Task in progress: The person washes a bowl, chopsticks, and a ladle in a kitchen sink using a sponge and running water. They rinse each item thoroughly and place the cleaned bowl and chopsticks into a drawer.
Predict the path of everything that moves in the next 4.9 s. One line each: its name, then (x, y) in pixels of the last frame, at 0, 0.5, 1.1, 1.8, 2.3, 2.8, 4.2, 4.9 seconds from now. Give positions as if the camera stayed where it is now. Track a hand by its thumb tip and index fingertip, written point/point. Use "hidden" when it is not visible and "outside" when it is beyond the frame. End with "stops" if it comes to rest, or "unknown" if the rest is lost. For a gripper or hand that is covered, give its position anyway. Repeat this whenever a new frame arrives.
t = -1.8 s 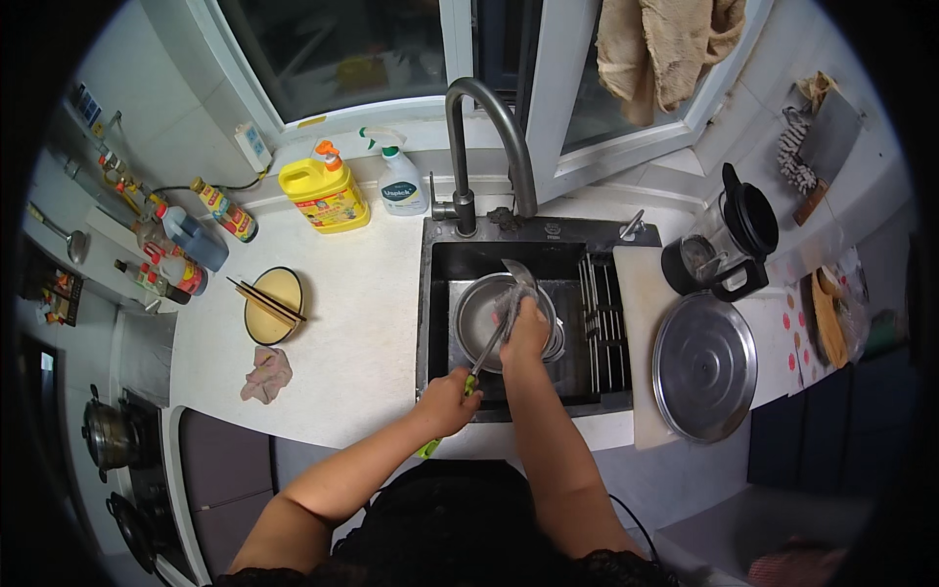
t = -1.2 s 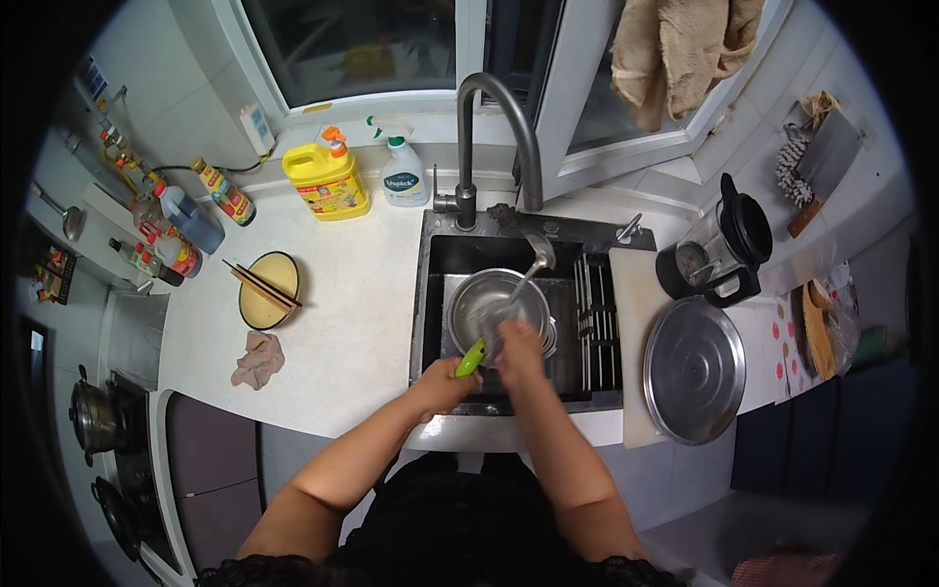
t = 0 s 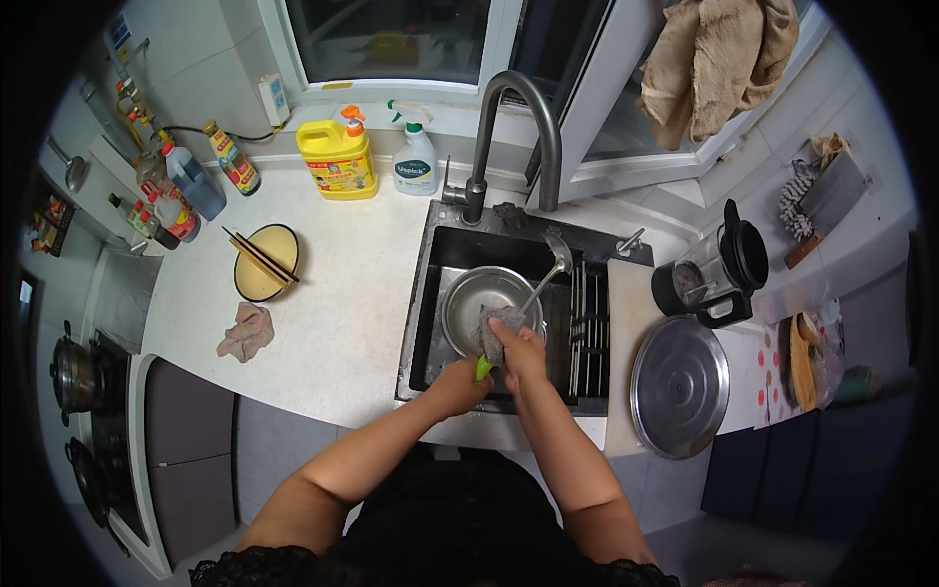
steel ladle with green handle: (519, 314) (526, 320) (533, 332) (514, 329) (515, 310) (519, 315) (522, 303) (521, 322)
gray scouring cloth: (499, 329) (518, 327) (547, 306) (529, 305) (499, 323) (501, 332) (507, 323) (536, 312)
left hand: (487, 376)/(480, 367) (492, 371)/(480, 356) (487, 392)/(472, 385) (478, 372)/(466, 371) (488, 359)/(481, 358) (492, 370)/(474, 363) (482, 347)/(477, 382) (486, 357)/(472, 385)
right hand: (496, 321)/(493, 323) (521, 319)/(514, 325) (561, 293)/(545, 300) (543, 296)/(529, 301) (508, 315)/(494, 318) (505, 317)/(493, 326) (519, 318)/(509, 315) (535, 307)/(533, 303)

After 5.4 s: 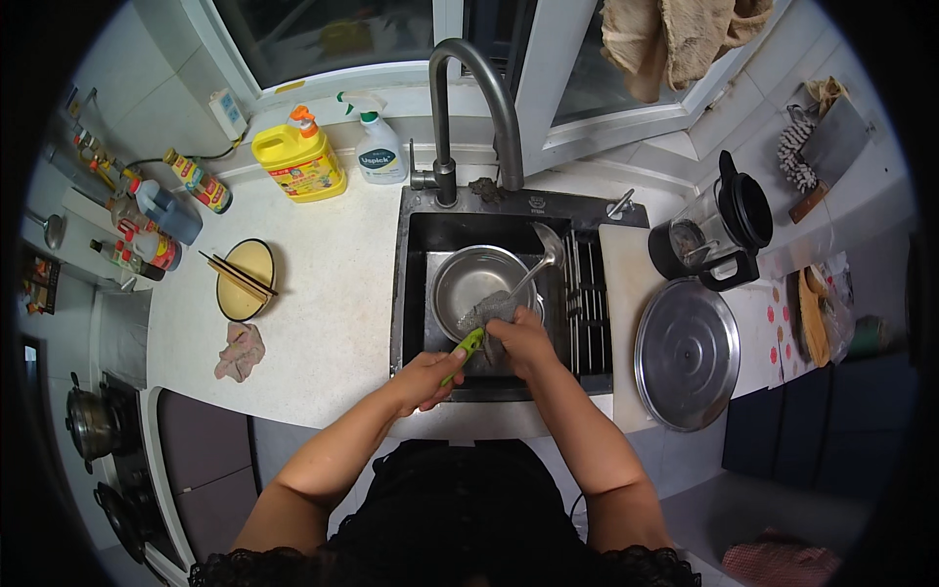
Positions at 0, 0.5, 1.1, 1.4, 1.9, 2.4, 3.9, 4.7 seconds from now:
steel ladle with green handle: (506, 301) (497, 296) (499, 308) (510, 322) (502, 304) (498, 303) (488, 289) (493, 299)
gray scouring cloth: (493, 316) (488, 311) (509, 304) (546, 278) (486, 321) (489, 325) (511, 300) (483, 303)
left hand: (460, 351)/(457, 381) (461, 348)/(456, 341) (468, 361)/(464, 353) (480, 373)/(473, 370) (463, 345)/(465, 371) (477, 364)/(469, 366) (463, 348)/(467, 348) (462, 359)/(465, 363)
right hand: (487, 322)/(485, 314) (486, 314)/(485, 309) (500, 308)/(502, 314) (548, 277)/(545, 285) (490, 321)/(481, 316) (490, 335)/(483, 321) (515, 302)/(506, 291) (486, 324)/(494, 306)

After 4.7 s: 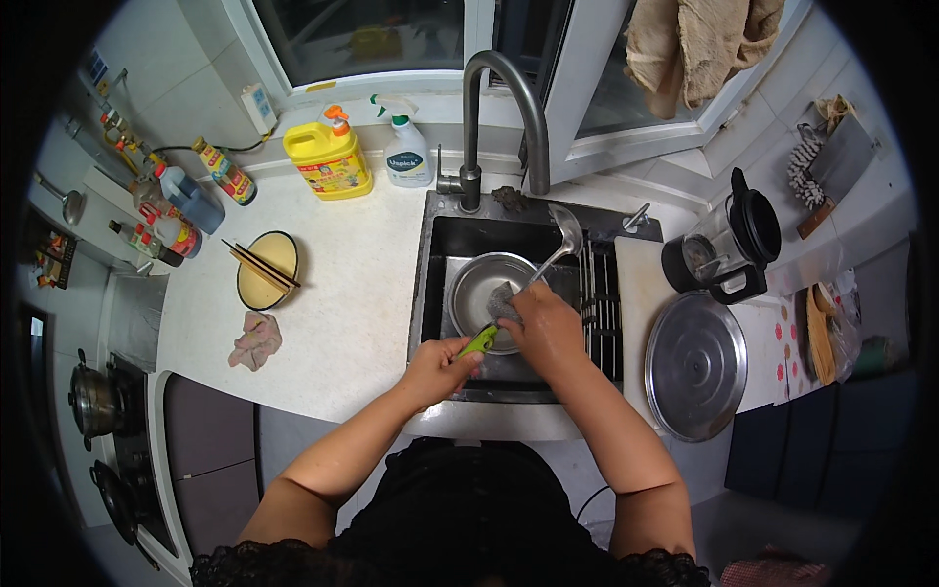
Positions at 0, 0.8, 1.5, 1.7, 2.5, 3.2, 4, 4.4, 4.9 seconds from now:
gray scouring cloth: (505, 302) (497, 311) (506, 302) (513, 298) (509, 339) (503, 346) (509, 339) (514, 328) (524, 306)
left hand: (482, 355)/(484, 360) (483, 351)/(477, 371) (483, 347)/(485, 354) (485, 342)/(489, 330) (483, 349)/(490, 348) (484, 341)/(491, 352) (486, 352)/(490, 344) (488, 358)/(487, 349) (473, 345)/(473, 364)
right hand: (506, 323)/(516, 306) (516, 325)/(515, 323) (507, 317)/(520, 305) (502, 306)/(514, 301) (501, 337)/(501, 343) (501, 327)/(500, 333) (504, 318)/(504, 323) (506, 318)/(504, 321) (525, 314)/(524, 299)

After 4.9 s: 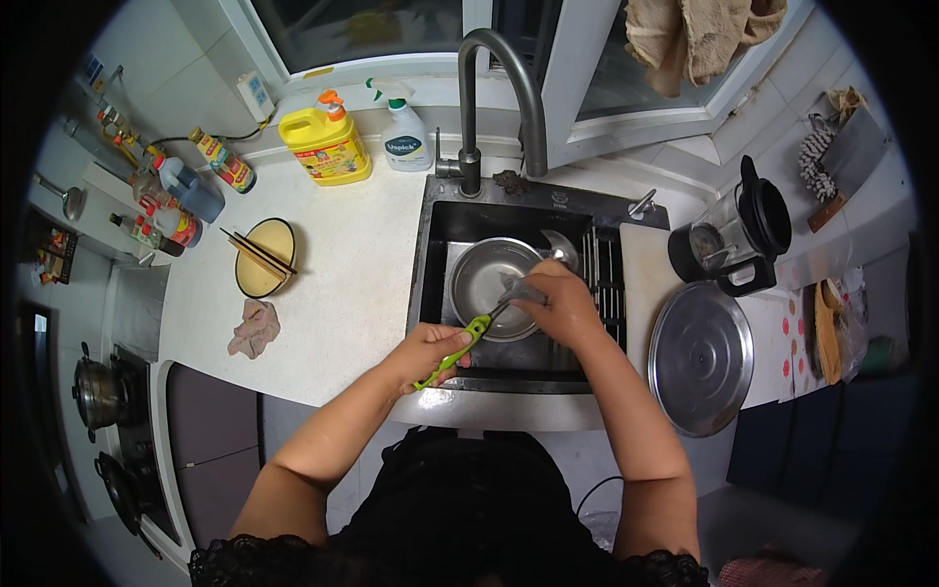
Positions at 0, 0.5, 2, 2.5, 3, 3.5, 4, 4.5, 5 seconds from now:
steel ladle with green handle: (505, 302) (507, 299) (512, 296) (504, 281) (509, 280) (530, 297) stops
gray scouring cloth: (522, 293) (496, 304) (512, 292) (530, 269) (516, 320) (512, 324) (516, 324) (520, 308) (524, 308)
left hand: (469, 334)/(469, 353) (454, 327)/(459, 347) (473, 336)/(473, 345) (480, 333)/(483, 322) (491, 334)/(498, 314) (495, 348)/(505, 338) (494, 338)/(497, 351) (508, 345)/(507, 358) (507, 350)/(508, 362)
right hand: (524, 302)/(523, 286) (507, 314)/(502, 300) (524, 302)/(503, 296) (522, 287)/(519, 274) (516, 304)/(498, 306) (513, 310)/(500, 317) (512, 308)/(501, 316) (524, 296)/(515, 303) (523, 298)/(516, 300)

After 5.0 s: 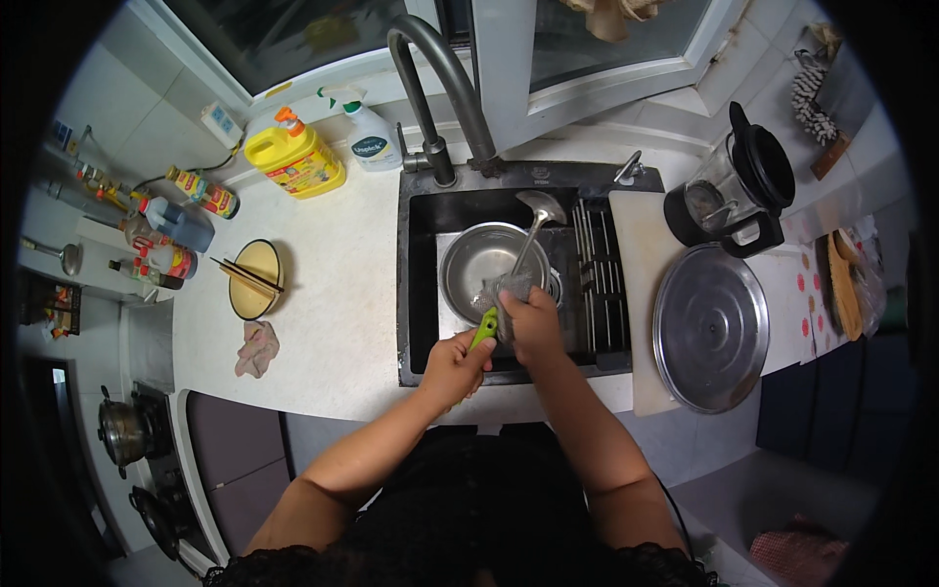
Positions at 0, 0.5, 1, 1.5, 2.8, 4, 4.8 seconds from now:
steel ladle with green handle: (508, 285) (503, 300) (513, 301) (485, 286) (498, 284) (499, 281) (478, 268)
gray scouring cloth: (508, 296) (514, 278) (544, 237) (501, 277) (497, 299) (478, 304) (463, 303)
left hand: (492, 343)/(496, 355) (492, 349)/(491, 361) (498, 353)/(493, 374) (473, 327)/(475, 353) (482, 329)/(473, 340) (470, 353)/(453, 345) (456, 329)/(443, 316)
right hand: (506, 286)/(499, 289) (521, 269)/(512, 264) (551, 227)/(538, 241) (495, 278)/(496, 282) (491, 282)/(490, 283) (481, 295)/(479, 294) (469, 296)/(452, 305)

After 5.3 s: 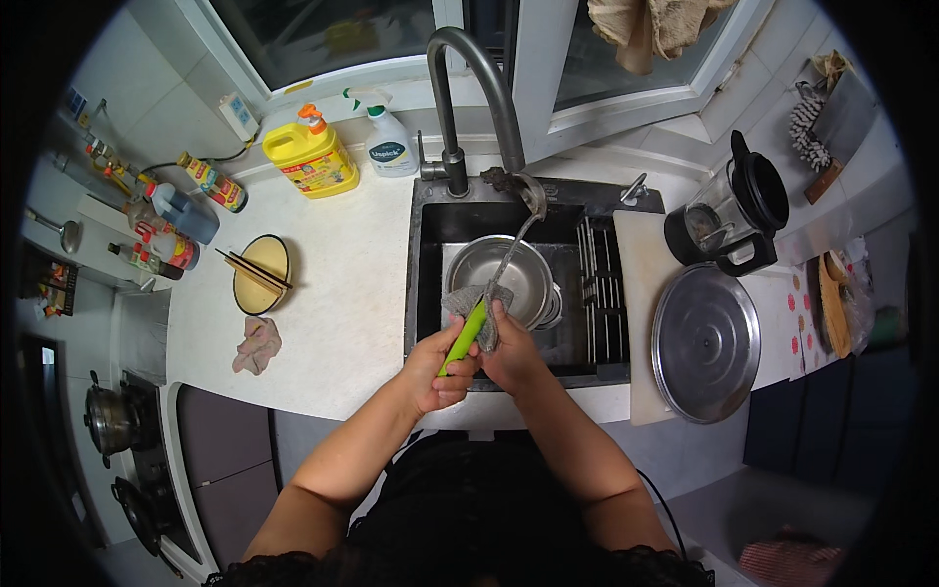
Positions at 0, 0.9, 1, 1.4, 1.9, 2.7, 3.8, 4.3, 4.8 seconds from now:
steel ladle with green handle: (491, 286) (494, 293) (488, 297) (492, 292) (495, 296) (479, 303) (406, 280) (423, 283) (409, 281)
gray scouring cloth: (481, 310) (485, 312) (482, 313) (488, 302) (482, 317) (477, 310) (505, 321) (463, 301) (488, 313)
left hand: (455, 317)/(468, 350) (455, 326)/(469, 358) (454, 327)/(470, 359) (455, 329)/(473, 361) (465, 332)/(481, 366) (454, 255)/(473, 271) (306, 236)/(343, 246) (333, 243)/(372, 259) (310, 237)/(351, 256)
right hand: (496, 303)/(469, 305) (494, 303)/(475, 311) (483, 311)/(466, 322) (492, 301)/(472, 304) (478, 314)/(469, 317) (479, 308)/(468, 320) (492, 336)/(508, 315) (469, 324)/(483, 296) (484, 332)/(496, 315)

